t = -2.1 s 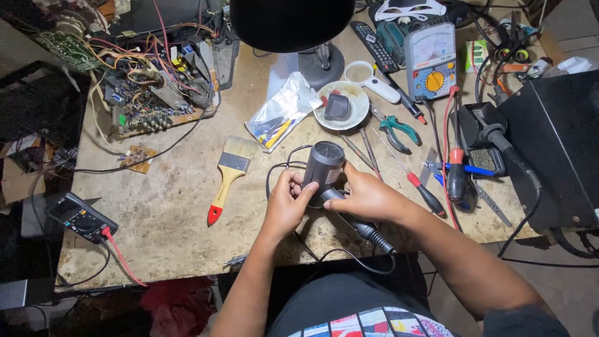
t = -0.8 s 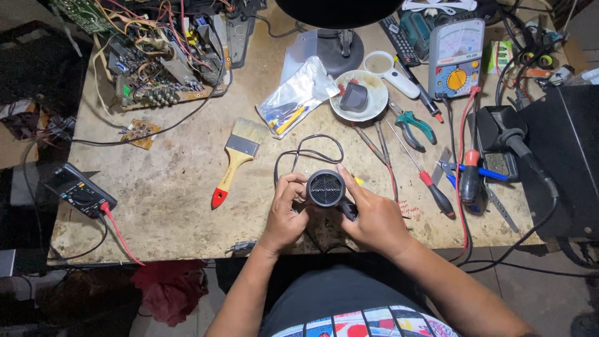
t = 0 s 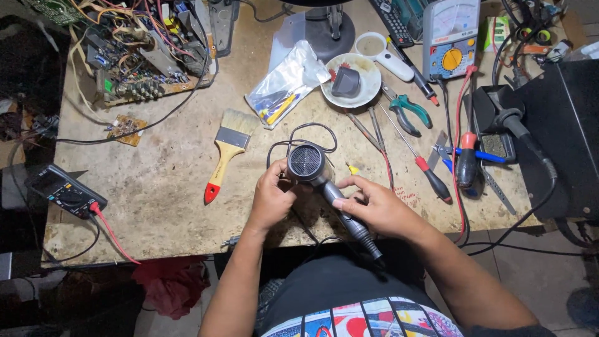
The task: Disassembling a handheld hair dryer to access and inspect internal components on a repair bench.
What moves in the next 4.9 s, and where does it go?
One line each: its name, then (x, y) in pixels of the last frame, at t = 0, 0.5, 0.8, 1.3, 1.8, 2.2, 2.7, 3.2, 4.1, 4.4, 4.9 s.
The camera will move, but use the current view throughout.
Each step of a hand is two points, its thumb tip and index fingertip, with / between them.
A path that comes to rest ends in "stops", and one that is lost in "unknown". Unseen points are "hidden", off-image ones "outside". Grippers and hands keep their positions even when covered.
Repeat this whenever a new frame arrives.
grey hair dryer: (316, 176) (319, 180) (320, 178) (311, 172) (309, 177) (309, 176) (309, 177) (306, 170) (308, 170) (312, 169) (312, 167)
thin black strip: hidden hidden hidden hidden hidden hidden (395, 174) hidden hidden (414, 183) hidden
left hand: (310, 186)/(290, 180) (327, 195)/(305, 146) (325, 198)/(304, 154) (307, 194)/(281, 159) (311, 199)/(297, 148) (307, 195)/(290, 148) (308, 194)/(294, 148) (309, 187)/(285, 145) (309, 185)/(282, 148) (312, 184)/(288, 149) (315, 184)/(289, 148)
right hand: (339, 207)/(334, 190) (327, 226)/(325, 218) (330, 216)/(332, 194) (328, 211)/(334, 181) (331, 211)/(328, 189) (352, 186)/(333, 176) (337, 201)/(333, 193) (366, 180)/(347, 152) (354, 181)/(348, 180) (354, 179)/(346, 180) (344, 203)/(332, 192)

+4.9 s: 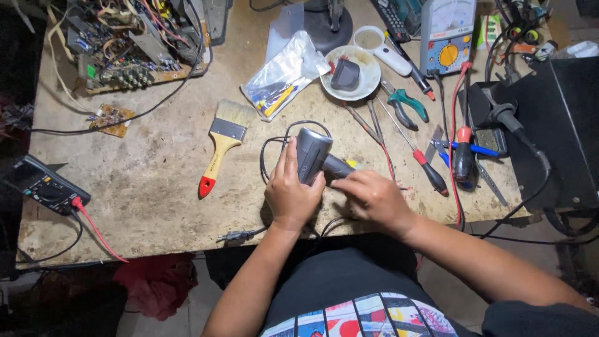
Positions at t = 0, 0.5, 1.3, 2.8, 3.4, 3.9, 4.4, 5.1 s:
grey hair dryer: (315, 159) (306, 162) (302, 159) stops
left hand: (318, 176)/(293, 139) (320, 179)/(281, 147) (315, 178)/(281, 147) (309, 183)/(298, 161) (309, 177)/(291, 178) stops
right hand: (347, 195)/(336, 184) (348, 179)/(336, 169) (330, 169)/(330, 170) (321, 166)/(314, 156) (325, 169)/(314, 151) (324, 168)/(318, 159) (326, 170)/(323, 164) (332, 167)/(335, 175)

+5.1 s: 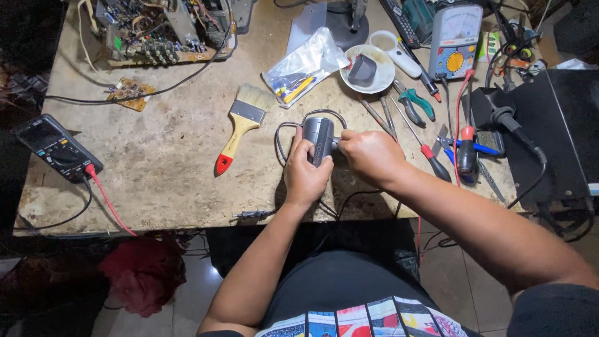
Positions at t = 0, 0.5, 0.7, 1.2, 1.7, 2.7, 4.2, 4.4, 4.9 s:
grey hair dryer: (320, 141) (324, 142) (326, 145) (332, 147) (333, 149) (335, 150) (328, 153) stops
left hand: (329, 160)/(312, 161) (330, 161)/(314, 160) (330, 162)/(314, 161) (331, 165)/(311, 172) (337, 164)/(316, 179) (334, 162)/(318, 167) (328, 171)/(307, 180) (327, 171)/(309, 182) (330, 173)/(310, 185)
right hand: (350, 148)/(352, 156) (368, 158)/(365, 160) (391, 159)/(390, 164) (378, 144)/(372, 132) (358, 165)/(356, 155) (373, 162)/(362, 155) (360, 198)/(349, 188) (358, 194)/(351, 184) (357, 195)/(355, 188)

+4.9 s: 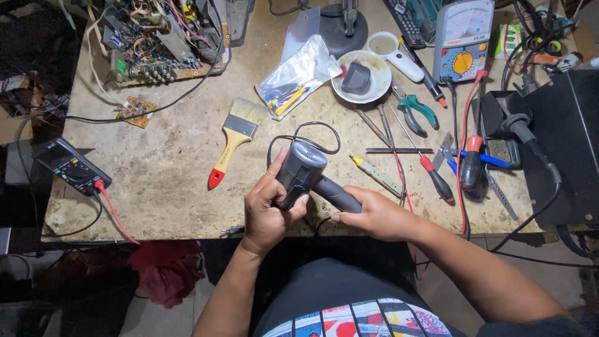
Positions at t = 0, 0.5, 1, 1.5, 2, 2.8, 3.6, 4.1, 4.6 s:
grey hair dryer: (306, 176) (309, 176) (304, 172) (303, 173) (296, 171) (302, 170) (314, 167) (312, 162) (302, 159)
left hand: (304, 196)/(282, 209) (306, 194)/(292, 149) (305, 181)/(293, 169) (309, 182)/(289, 185) (294, 169)/(281, 170) (305, 174)/(287, 174) (317, 179)/(294, 181) (316, 172)/(287, 174) (304, 168)/(276, 173)
right hand: (336, 216)/(336, 208) (338, 227)/(343, 227) (339, 181)/(327, 191) (339, 172)/(338, 200) (326, 186)/(311, 171) (338, 188)/(322, 178) (352, 180)/(344, 189) (381, 191)/(361, 183) (381, 202)/(375, 183)

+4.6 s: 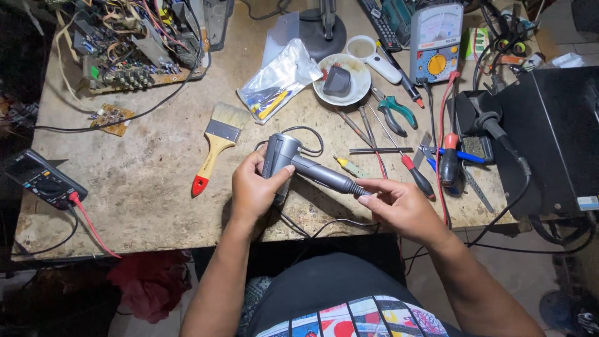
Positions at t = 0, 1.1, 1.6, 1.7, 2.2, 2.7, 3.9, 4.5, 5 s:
grey hair dryer: (287, 162) (272, 176) (279, 168) (275, 171) (274, 172) (272, 172) (287, 168) (288, 160) (297, 156)
left hand: (290, 171)/(262, 177) (280, 184)/(236, 156) (299, 189)/(293, 180) (299, 189)/(289, 179) (300, 200)/(296, 180) (299, 199)/(293, 178) (298, 191)/(292, 186) (302, 188)/(292, 178) (303, 181)/(297, 172)
right hand: (366, 201)/(360, 183) (318, 213)/(313, 191) (311, 205)/(308, 186) (310, 213)/(308, 189) (311, 217)/(312, 201) (310, 216)/(315, 195) (307, 225)/(314, 202) (314, 219)/(313, 200) (319, 214)/(310, 200)

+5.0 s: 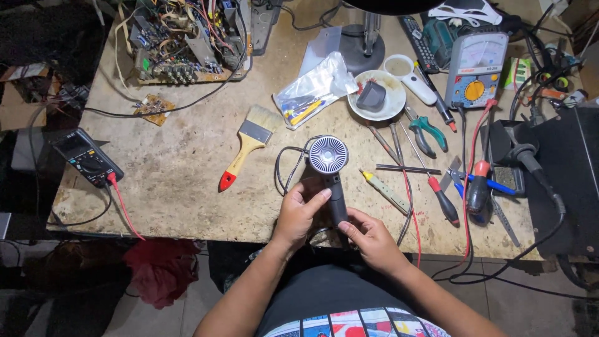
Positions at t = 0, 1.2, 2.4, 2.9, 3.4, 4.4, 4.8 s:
grey hair dryer: (328, 165) (309, 157) (310, 169) (307, 171) (312, 169) (307, 166) (307, 165)
yellow-tipped utility knife: (386, 192) (377, 184) (369, 187) (338, 192) (304, 197) hidden hidden
left hand: (331, 190)/(325, 180) (291, 156)/(314, 164) (298, 192)/(297, 183) (299, 199)/(296, 186) (299, 197)/(295, 183) (299, 204)/(287, 194) (303, 206)/(290, 195)
right hand: (342, 224)/(334, 209) (375, 191)/(380, 180) (373, 195)/(360, 170) (354, 206)/(335, 180) (321, 201)/(312, 198) (309, 200)/(312, 207) (309, 196)/(313, 207)

